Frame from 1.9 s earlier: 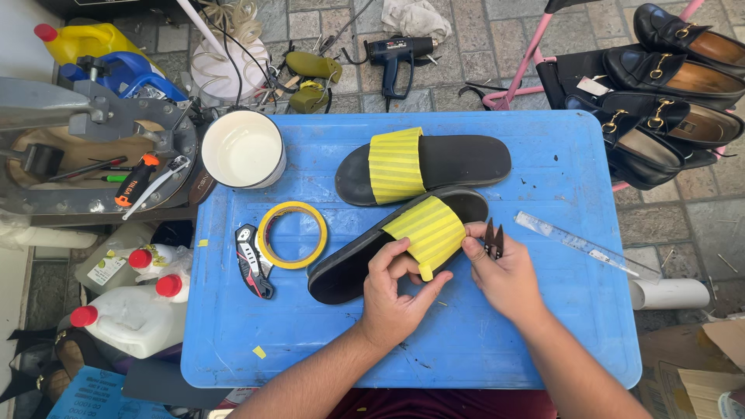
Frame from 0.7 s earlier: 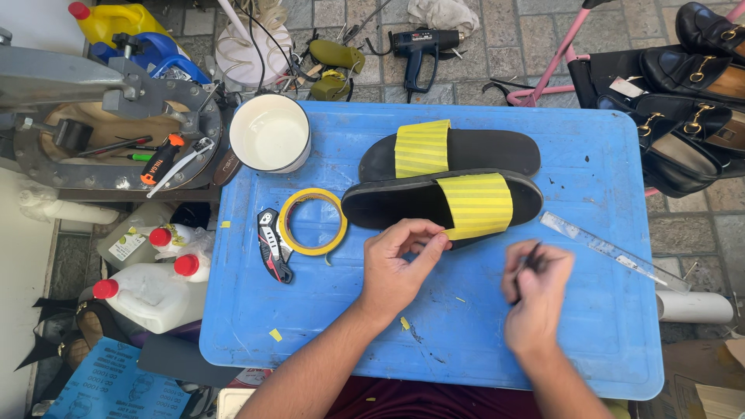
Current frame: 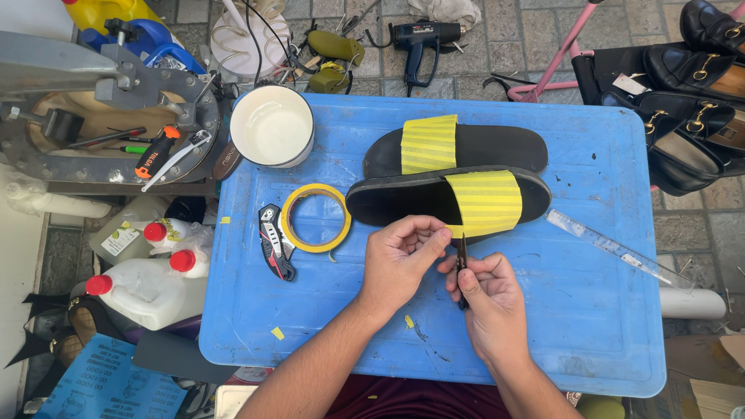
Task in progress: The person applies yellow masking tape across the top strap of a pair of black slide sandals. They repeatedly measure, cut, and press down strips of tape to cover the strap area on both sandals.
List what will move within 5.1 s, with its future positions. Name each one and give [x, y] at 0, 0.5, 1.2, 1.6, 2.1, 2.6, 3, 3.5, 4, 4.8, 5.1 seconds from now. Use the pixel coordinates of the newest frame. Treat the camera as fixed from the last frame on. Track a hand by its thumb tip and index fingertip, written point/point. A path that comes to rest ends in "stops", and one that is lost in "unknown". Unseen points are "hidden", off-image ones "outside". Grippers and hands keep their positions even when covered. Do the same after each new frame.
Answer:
black thread snips: [462, 268] [457, 263] [459, 264] [460, 265] [459, 265] [456, 267] [531, 291] [539, 231] [534, 233] [528, 234] [527, 230]
small yellow tape scrap: [454, 232] [451, 232] [451, 233] [452, 232] [451, 232] [445, 233] [407, 230] [419, 226] [426, 225] [428, 236] [408, 245]
left hand: [446, 234]/[446, 231] [446, 234]/[446, 231] [445, 234]/[448, 232] [445, 233]/[446, 232] [445, 234]/[447, 231] [440, 234]/[440, 234] [442, 239]/[409, 229] [458, 231]/[423, 222] [454, 223]/[432, 225] [483, 229]/[434, 226] [456, 224]/[417, 238]
right hand: [464, 271]/[468, 269] [461, 263]/[465, 265] [464, 261]/[468, 267] [466, 262]/[471, 267] [464, 261]/[471, 268] [460, 264]/[465, 269] [490, 276]/[507, 266] [504, 226]/[503, 216] [498, 228]/[498, 219] stops

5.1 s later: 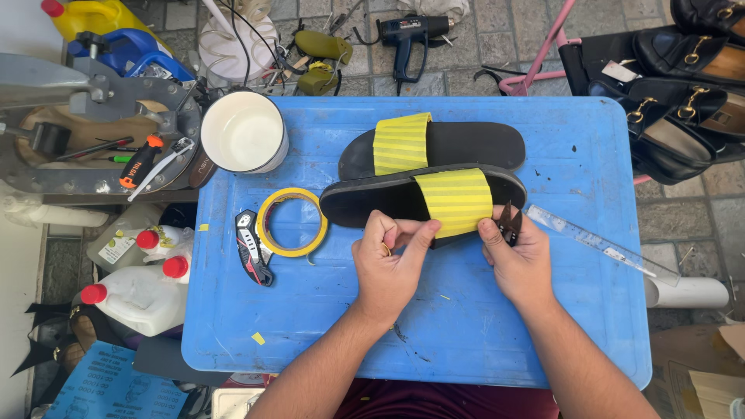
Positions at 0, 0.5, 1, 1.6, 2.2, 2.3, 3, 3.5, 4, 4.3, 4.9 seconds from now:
black slide sandal with yellow-taped strap: [423, 201] [426, 205] [439, 201] [437, 198] [435, 204] [418, 232] [403, 254] stops
roll of yellow masking tape: [292, 222] [292, 222] [292, 222] [292, 222] [257, 232] [258, 244] [494, 274] [500, 257] [498, 265] [535, 261] [540, 262]
black thread snips: [509, 226] [519, 230] [552, 235] [522, 232] [511, 237] [506, 246] [543, 294] [557, 279] [559, 279] [598, 268] [537, 267]
small yellow tape scrap: [385, 248] [393, 240] [223, 294] hidden hidden hidden hidden hidden hidden hidden hidden
left hand: [433, 224]/[394, 240] [428, 243]/[399, 236] [253, 277]/[238, 288] [201, 261]/[186, 248] [243, 267]/[242, 251] [229, 277]/[244, 257] [394, 302]/[386, 265] [424, 285]/[405, 258] [423, 264]/[420, 268] [417, 258]/[413, 262] [416, 252]/[406, 258]
right hand: [482, 223]/[477, 217] [483, 230]/[488, 219] [515, 223]/[524, 216] [500, 228]/[503, 206] [479, 254]/[485, 233] [475, 267]/[478, 238] [511, 298]/[498, 275] [531, 281]/[510, 248] [527, 289]/[520, 239] [557, 269]/[540, 240] [522, 282]/[497, 258]

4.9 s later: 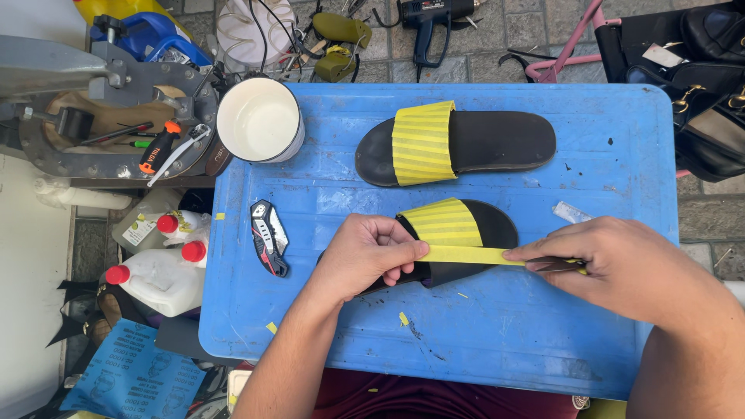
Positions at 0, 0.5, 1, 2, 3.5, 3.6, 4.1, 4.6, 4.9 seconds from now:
roll of yellow masking tape: [559, 261] [552, 258] [549, 254] [532, 257] [549, 255] [550, 253] [554, 260] [569, 252] [568, 252]
black thread snips: [555, 267] [549, 264] [546, 261] [531, 264] [549, 239] [555, 233] [591, 225] [502, 323] [495, 295]
left hand: [426, 247]/[416, 253] [422, 249]/[415, 254] [420, 246]/[414, 250] [458, 253]/[418, 205] [503, 262]/[509, 237] [516, 262]/[522, 242] [527, 267]/[546, 256] [527, 257]/[546, 244] [528, 256]/[547, 243]
right hand: [538, 281]/[512, 256] [534, 278]/[505, 249] [532, 274]/[502, 244] [515, 274]/[492, 245] [535, 252]/[555, 228] [545, 248]/[564, 220] [582, 231]/[604, 208] [510, 311]/[491, 292] [503, 282]/[484, 265]

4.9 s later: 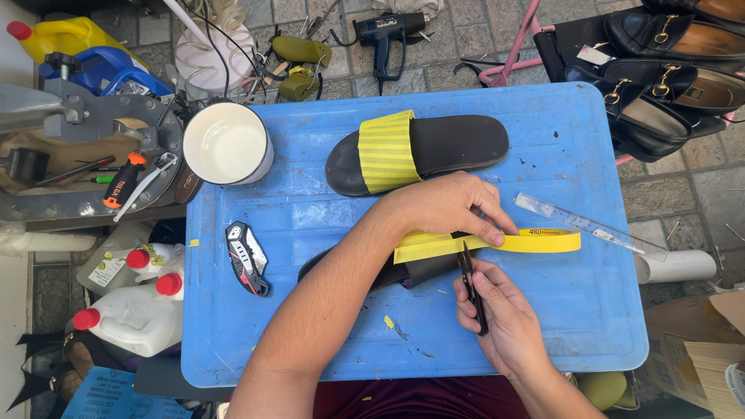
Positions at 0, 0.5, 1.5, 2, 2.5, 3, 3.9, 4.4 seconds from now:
black slide sandal with yellow-taped strap: [398, 256] [398, 256] [398, 256] [398, 256] [392, 253] [392, 253] [405, 203] [410, 204]
roll of yellow masking tape: [534, 241] [536, 240] [354, 197] [289, 231] stops
black thread snips: [474, 290] [472, 284] [481, 300] [472, 286] [482, 278] [490, 259] [507, 213] [512, 213]
left hand: [499, 248]/[515, 235] [501, 247]/[516, 233] [352, 241]/[344, 215] [316, 256]/[306, 249] [423, 273]/[375, 233] [420, 270]/[374, 237] [439, 243]/[408, 212] [423, 243]/[418, 228]
right hand: [480, 276]/[460, 262] [476, 270]/[462, 254] [460, 285]/[460, 270] [452, 268]/[457, 247] [450, 264]/[457, 242] [451, 257]/[450, 244] [470, 220]/[470, 203] [473, 221]/[484, 201]

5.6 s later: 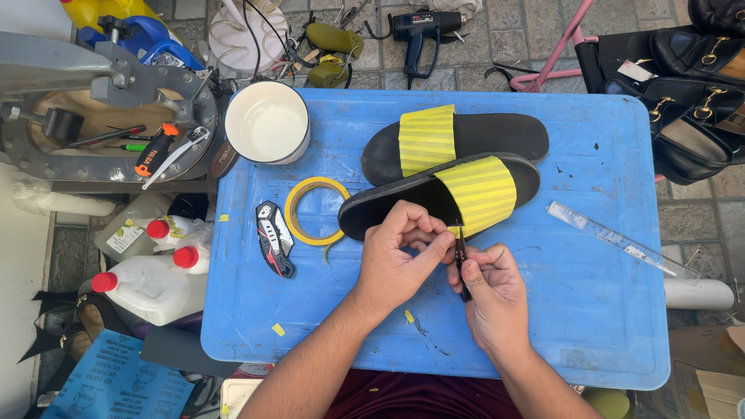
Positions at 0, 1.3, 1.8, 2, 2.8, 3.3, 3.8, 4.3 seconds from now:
black slide sandal with yellow-taped strap: [438, 199] [438, 199] [440, 198] [440, 198] [439, 197] [439, 196] [441, 215] [454, 221]
roll of yellow masking tape: [318, 211] [318, 211] [318, 211] [318, 211] [318, 211] [318, 211] [318, 211] [335, 216]
black thread snips: [462, 263] [540, 215] [534, 212] [534, 214] [534, 215] [534, 215] [536, 227] [560, 223]
small yellow tape scrap: [453, 232] [440, 235] [445, 238] [448, 240] [456, 245] [434, 242] [337, 232] [245, 222]
left hand: [449, 237]/[427, 231] [472, 234]/[464, 228] [461, 228]/[463, 224] [461, 223]/[463, 225] [482, 236]/[465, 226] [459, 230]/[460, 222] [325, 225]/[338, 217] [339, 256]/[329, 242]
right hand: [469, 261]/[471, 262] [501, 221]/[507, 201] [499, 215]/[499, 208] [498, 215]/[499, 208] [497, 216]/[498, 209] [500, 214]/[498, 205] [506, 236]/[506, 226] [526, 232]/[527, 206]

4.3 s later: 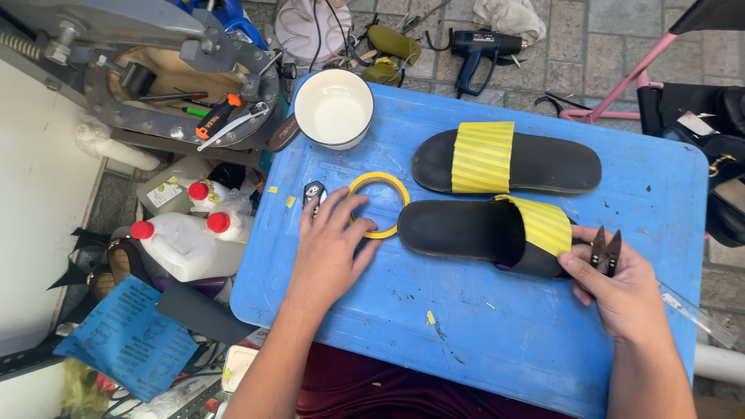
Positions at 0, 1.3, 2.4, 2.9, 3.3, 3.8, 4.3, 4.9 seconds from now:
roll of yellow masking tape: [377, 205] [597, 276] [607, 280] [603, 274] stops
black thread snips: [604, 255] [689, 296] [615, 297] [607, 296] [605, 296] [594, 290] stops
left hand: [377, 243]/[371, 228] [515, 252]/[500, 260] [509, 230]/[495, 240] [505, 228]/[495, 237] [504, 228]/[493, 237] [504, 231]/[492, 235] [519, 232]/[501, 221] [557, 255]/[500, 188]
right hand: [567, 258]/[571, 232] [626, 304]/[631, 268] [601, 309]/[570, 261] [593, 304]/[567, 254] [591, 307]/[567, 257] [592, 298]/[560, 251] [584, 287]/[572, 252] [581, 286]/[570, 256]

